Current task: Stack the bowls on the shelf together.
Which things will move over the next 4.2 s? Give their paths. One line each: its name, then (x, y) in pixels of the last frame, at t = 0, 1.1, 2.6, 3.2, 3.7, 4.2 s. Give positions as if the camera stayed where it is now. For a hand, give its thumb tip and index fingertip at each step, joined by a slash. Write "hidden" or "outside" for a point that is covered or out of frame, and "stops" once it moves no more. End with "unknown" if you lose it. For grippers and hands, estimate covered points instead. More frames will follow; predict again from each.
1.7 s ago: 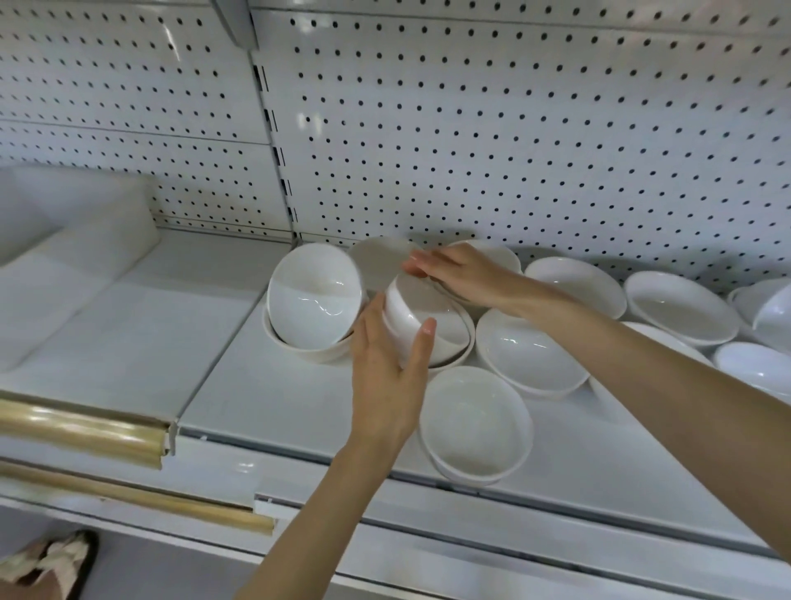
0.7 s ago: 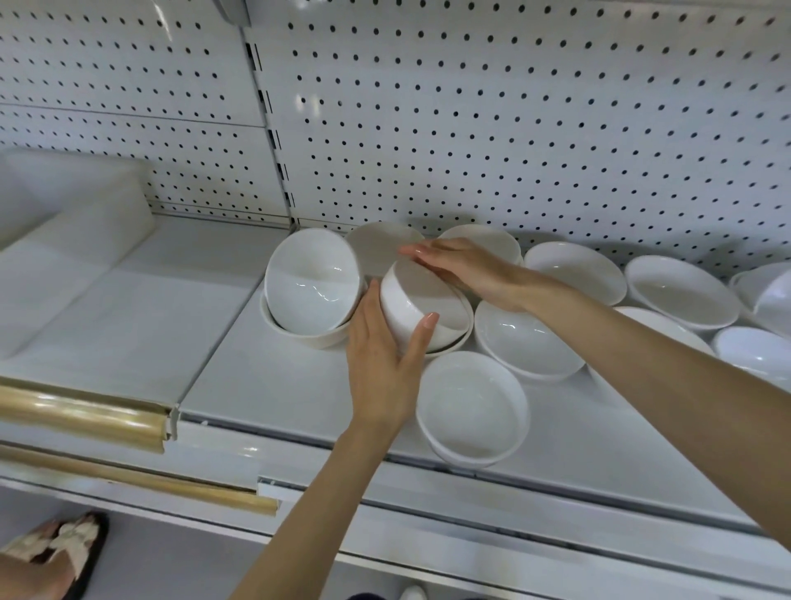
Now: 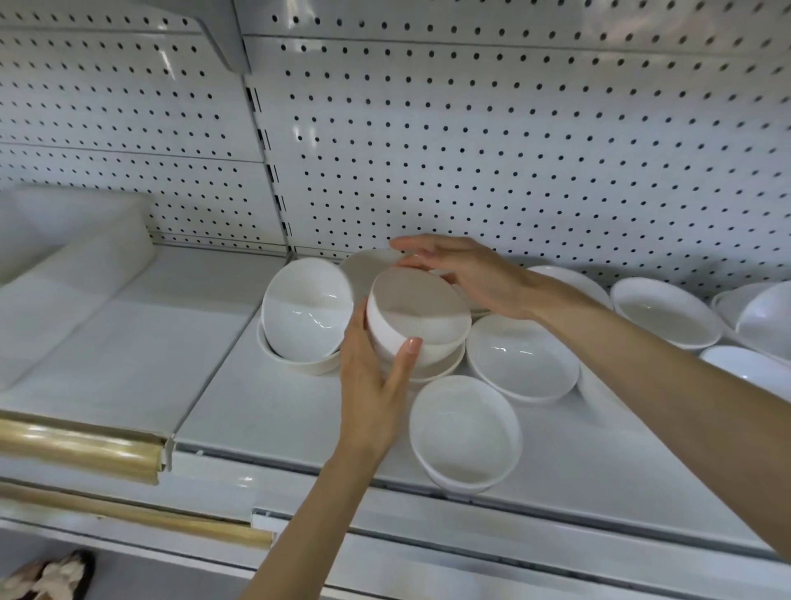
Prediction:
deep white ceramic bowl: (419, 315) (484, 392) (471, 423) (472, 421) (470, 419) (477, 449)
deep white ceramic bowl: (472, 278) (472, 278) (472, 278) (472, 278) (467, 282) (470, 255)
left hand: (418, 329)/(377, 287) (445, 400)/(436, 350) (440, 429)/(419, 383) (422, 393)/(433, 370) (423, 395)/(432, 372) (406, 389)/(426, 364)
right hand: (416, 258)/(390, 252) (517, 461)/(494, 332) (505, 467)/(483, 357) (501, 264)/(501, 252) (488, 264)/(484, 259) (503, 234)/(492, 236)

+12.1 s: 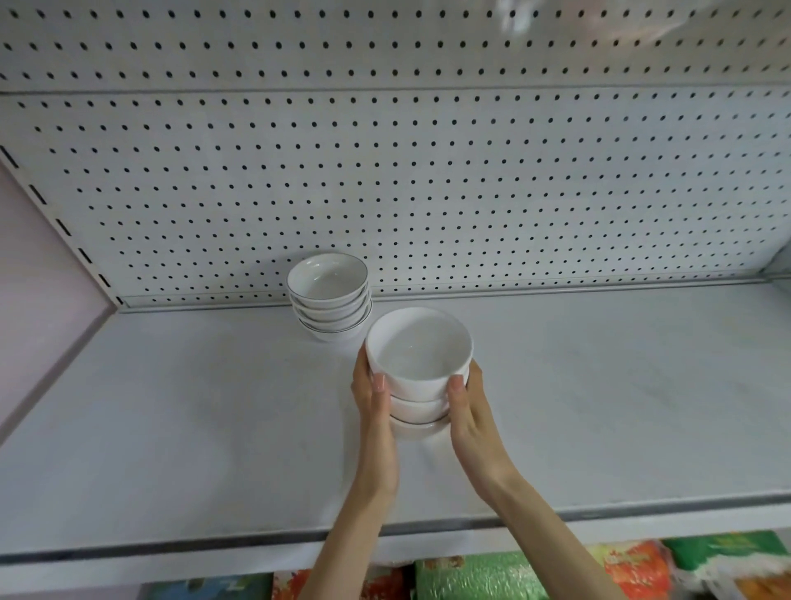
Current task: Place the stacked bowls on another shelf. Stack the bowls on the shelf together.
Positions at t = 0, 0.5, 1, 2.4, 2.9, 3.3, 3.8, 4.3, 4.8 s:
deep white ceramic bowl: hidden (418, 379) (415, 307) outside hidden hidden hidden hidden hidden
deep white ceramic bowl: hidden (415, 400) (414, 329) outside hidden hidden hidden hidden hidden
deep white ceramic bowl: hidden (416, 331) (416, 268) outside hidden hidden hidden hidden hidden

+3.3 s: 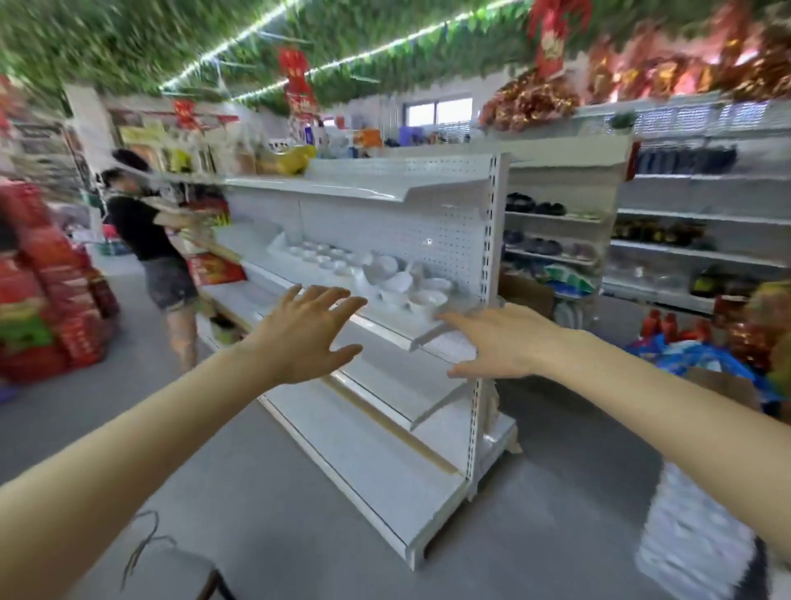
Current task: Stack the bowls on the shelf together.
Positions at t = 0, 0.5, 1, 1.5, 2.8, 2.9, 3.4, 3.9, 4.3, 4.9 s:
small glossy white bowl: hidden hidden hidden (348, 262) (359, 267) (354, 260) (316, 264) (305, 264) (314, 273) (333, 283)
left hand: (363, 343)/(367, 290) (297, 275)/(297, 247) (272, 261)/(272, 245) (303, 257)/(311, 251) (326, 267)/(338, 266) (323, 262)/(338, 261) (312, 255)/(327, 259) (307, 255)/(320, 264) (306, 265)/(322, 268) (321, 280)/(335, 271)
right hand: (442, 366)/(426, 302) (353, 304)/(347, 272) (309, 274)/(308, 255) (339, 263)/(350, 255) (361, 267)/(358, 262) (355, 260)/(353, 254) (314, 262)/(314, 258) (299, 260)/(301, 258) (302, 269)/(324, 275) (319, 288)/(345, 286)

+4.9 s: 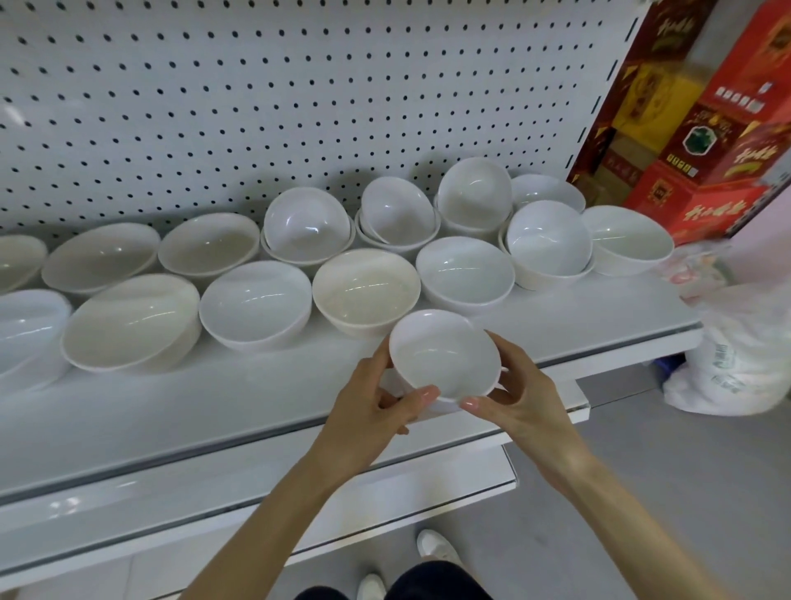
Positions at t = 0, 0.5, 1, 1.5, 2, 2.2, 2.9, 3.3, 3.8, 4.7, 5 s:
small glossy white bowl: (444, 358) (445, 355) (446, 353) (447, 351) (449, 353) (453, 352) (458, 354) (466, 384) (471, 387) (483, 386) (486, 383)
small glossy white bowl: (475, 193) (475, 193) (475, 193) (475, 193) (472, 193) (473, 186) (478, 258) (445, 324) (441, 340) (451, 339) (449, 340)
left hand: (442, 388)/(415, 322) (439, 392)/(414, 337) (439, 367)/(415, 329) (433, 355)/(410, 328) (434, 355)/(410, 338) (436, 361)/(411, 342) (418, 375)/(412, 341) (412, 374)/(414, 343) (417, 360)/(410, 344) (425, 338)/(408, 335) (424, 335)/(403, 331)
right hand: (447, 409)/(474, 335) (459, 402)/(480, 336) (472, 384)/(487, 328) (497, 175)/(502, 160) (497, 182)/(487, 167) (507, 172)/(495, 168) (512, 243)/(488, 212) (473, 298)/(440, 269) (456, 307)/(427, 277) (431, 190)/(414, 169) (404, 200)/(401, 196)

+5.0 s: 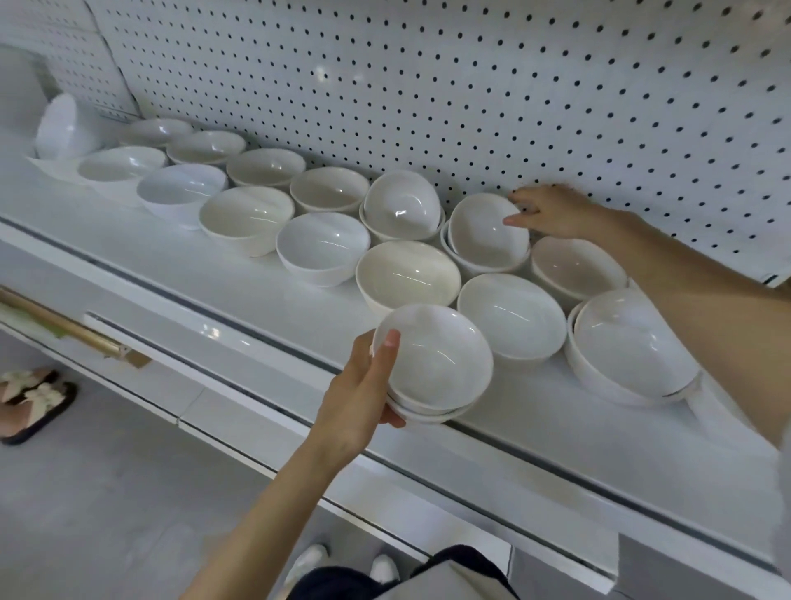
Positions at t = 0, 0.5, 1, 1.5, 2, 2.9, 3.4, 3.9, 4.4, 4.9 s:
small glossy white bowl: (433, 416) (433, 416) (428, 415) (424, 420) (424, 420) (412, 414) (411, 414) (421, 416) stops
small glossy white bowl: (433, 358) (433, 357) (434, 358) (429, 384) (427, 405) (417, 404) (417, 404) (424, 406) stops
small glossy white bowl: (488, 230) (489, 230) (512, 190) (460, 309) (437, 344) (436, 346) (436, 345) (439, 346) (440, 346) (433, 388)
small glossy white bowl: (634, 343) (634, 343) (634, 343) (634, 343) (634, 343) (634, 343) (634, 343) (639, 341) (588, 261) (453, 318)
left hand: (392, 327)/(400, 325) (384, 330)/(403, 318) (365, 343)/(398, 325) (364, 353)/(396, 327) (367, 349)/(399, 333) (402, 311)/(410, 326) (406, 300)/(411, 319) (387, 318)/(405, 330) (368, 341)/(398, 340) (360, 340)/(405, 339)
right hand: (503, 224)/(505, 220) (502, 214)/(503, 217) (548, 186)/(536, 180) (496, 298)/(485, 232) (471, 322)/(453, 269) (636, 318)/(641, 273) (652, 312)/(651, 282) (663, 306)/(648, 297) (621, 251)/(612, 259) (489, 290)/(469, 257)

